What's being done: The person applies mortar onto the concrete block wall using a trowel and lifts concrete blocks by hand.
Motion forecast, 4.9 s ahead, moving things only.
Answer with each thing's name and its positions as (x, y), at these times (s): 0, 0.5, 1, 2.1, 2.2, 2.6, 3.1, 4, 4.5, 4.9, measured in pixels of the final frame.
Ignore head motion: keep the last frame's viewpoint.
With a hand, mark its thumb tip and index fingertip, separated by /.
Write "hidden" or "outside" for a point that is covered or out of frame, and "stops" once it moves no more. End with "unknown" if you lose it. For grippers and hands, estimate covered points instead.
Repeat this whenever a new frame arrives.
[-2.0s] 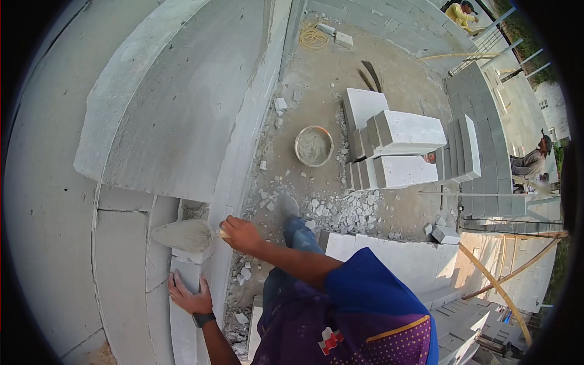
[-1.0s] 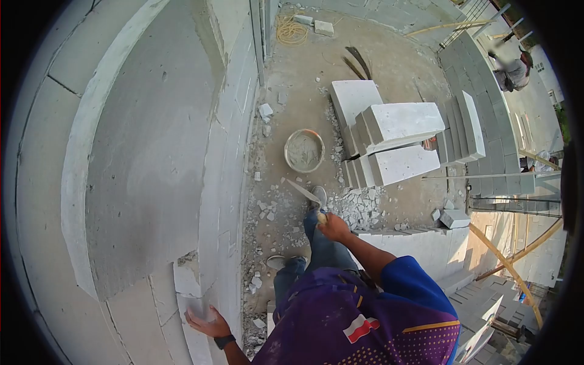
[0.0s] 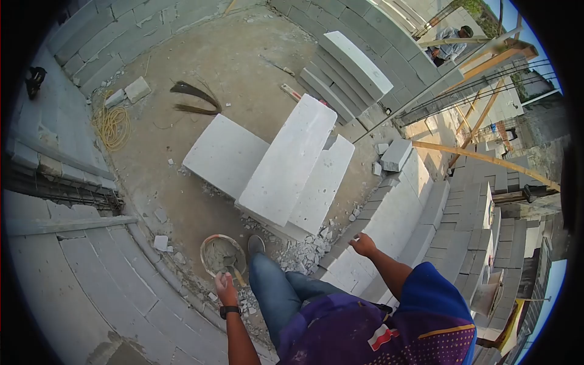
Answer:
white concrete block: (290, 160) (290, 160) (291, 162) (330, 216) (323, 211) (351, 215) stops
white concrete block with chipped corner: hidden hidden hidden (282, 167) (282, 167) (281, 168) (301, 178) (322, 184) stops
white concrete block: hidden hidden hidden hidden hidden hidden (278, 150) (276, 173) (281, 167) (318, 174)
left hand: (227, 274)/(222, 272) (235, 204)/(237, 205) (235, 201)/(241, 197) (290, 239)/(295, 231) (285, 230)/(290, 224) (252, 223)/(263, 218) (271, 234)/(272, 227) (244, 217)/(250, 212) (237, 221)/(243, 210) (290, 263)/(276, 251)
right hand: (349, 243)/(356, 239) (301, 223)/(300, 213) (318, 181)/(317, 172) (351, 134)/(357, 139) (346, 133)/(351, 139) (308, 115)/(317, 117) (327, 110)/(333, 119) (290, 118)/(302, 119) (294, 101)/(307, 104) (336, 93)/(345, 100)

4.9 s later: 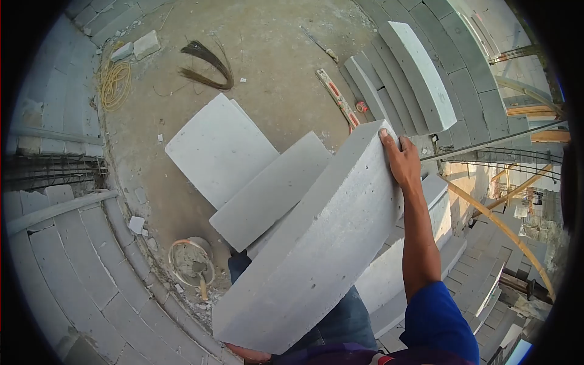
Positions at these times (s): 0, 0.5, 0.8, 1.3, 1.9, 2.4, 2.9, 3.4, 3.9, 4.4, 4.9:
white concrete block: (310, 246) (338, 251) (328, 228) (328, 228) (328, 228) (328, 228) (328, 228) (328, 228) hidden hidden hidden
white concrete block: (269, 190) (269, 190) (269, 190) (238, 219) (234, 316) (358, 284) (358, 281) (351, 284) (323, 333) stops
left hand: (232, 346)/(224, 322) (249, 306)/(264, 292) (211, 243)/(218, 245) (186, 265)/(194, 255) outside/(170, 362) (261, 340)/(280, 319) (258, 330)/(279, 310) (206, 314)/(219, 305) (188, 351)/(195, 334) outside outside
right hand: (386, 133)/(395, 143) (388, 146)/(407, 144) (313, 130)/(326, 134) (285, 149)/(301, 159) (287, 133)/(335, 154) (445, 167)/(447, 175) (408, 216)/(431, 198) (331, 293)/(363, 269) outside/(216, 358) (257, 349)/(250, 335) (275, 359)/(284, 354)

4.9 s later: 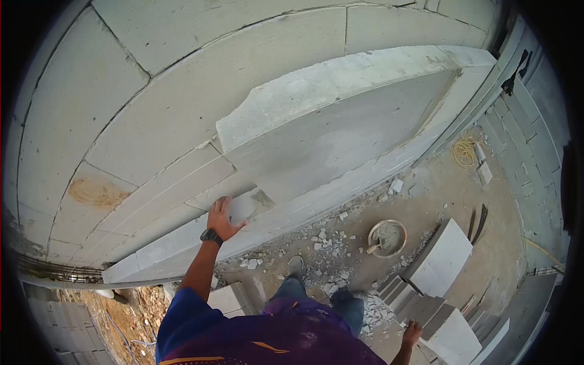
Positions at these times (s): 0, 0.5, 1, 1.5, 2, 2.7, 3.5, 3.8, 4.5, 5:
steel trowel with wooden handle: (377, 245) (377, 245) (380, 244) (385, 246) (383, 246) (379, 249) (253, 217) (276, 244) (236, 232) (224, 235)
left hand: (243, 223)/(227, 197) (244, 228)/(234, 195) (231, 228)/(215, 203) (242, 230)/(228, 205) (227, 227)/(214, 204) (222, 226)/(209, 204) (208, 244)/(192, 214) (202, 244)/(188, 218) stops
right hand: (412, 320)/(410, 325) (353, 288)/(355, 292) (367, 250)/(378, 247) (382, 260)/(385, 259) (377, 256)/(379, 257) (376, 261)/(380, 264) (264, 253)/(271, 245) (271, 264)/(279, 258) (235, 259)/(245, 251) (221, 259)/(233, 258)

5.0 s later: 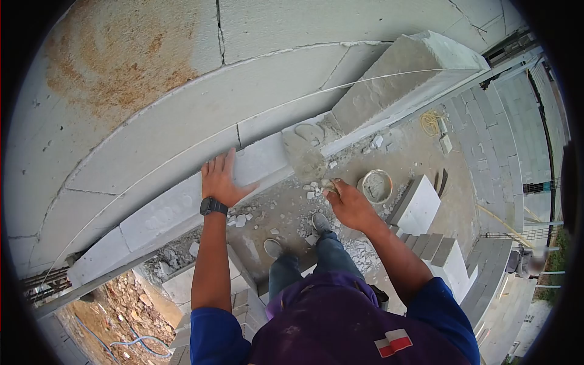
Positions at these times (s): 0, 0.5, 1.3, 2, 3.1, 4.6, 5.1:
steel trowel with wooden handle: (308, 164) (282, 174) (290, 176) (333, 144) (280, 174) (270, 190) (305, 165)
left hand: (253, 187)/(231, 151) (253, 185)/(229, 149) (254, 186)/(232, 151) (255, 184)/(233, 149) (251, 186)/(226, 148) (237, 196)/(211, 157) (236, 196)/(209, 155)
right hand: (326, 193)/(331, 191) (305, 194)/(308, 208) (319, 198)/(323, 202) (355, 171)/(358, 182) (305, 196)/(311, 198) (294, 226)/(302, 216) (312, 201)/(311, 205)

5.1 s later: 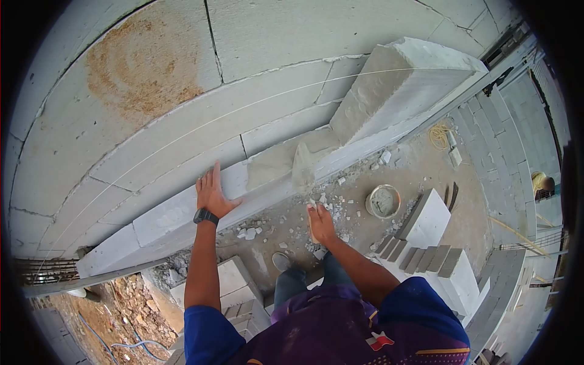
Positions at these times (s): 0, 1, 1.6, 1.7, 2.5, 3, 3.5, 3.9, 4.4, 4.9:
steel trowel with wooden handle: (304, 173) (388, 213) (381, 202) (381, 204) (342, 195) (226, 193) (225, 211) (230, 200) (219, 209) (160, 235)
left hand: (239, 200)/(216, 161) (253, 212)/(229, 205) (365, 237)/(355, 236) (352, 244)/(342, 243) (305, 250)/(291, 243) (189, 247)/(170, 236) (173, 237)/(143, 215) stops
right hand: (309, 207)/(309, 212) (383, 225)/(387, 227) (379, 210)/(380, 211) (378, 211)/(381, 213) (364, 225)/(360, 215) (254, 225)/(251, 207) (240, 255)/(246, 244) (249, 223)/(262, 215) (237, 227)/(238, 235) (174, 250)/(183, 255)

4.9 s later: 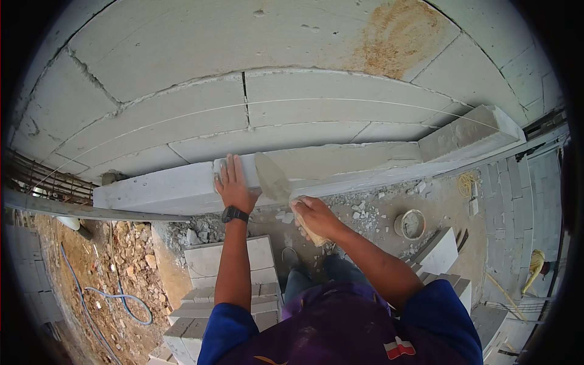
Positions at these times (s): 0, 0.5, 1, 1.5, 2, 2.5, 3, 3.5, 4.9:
steel trowel with wooden handle: (276, 182) (342, 196) (270, 182) (326, 164) (366, 170) (392, 170) (338, 186) (333, 169) (396, 167)
right hand: (294, 202)/(293, 212) (331, 227)/(333, 230) (282, 211)/(292, 209) (335, 185)/(342, 187) (374, 200)/(381, 195) (395, 182)/(389, 193) (356, 213)/(358, 218) (346, 187)/(343, 200) (402, 191)/(398, 195)

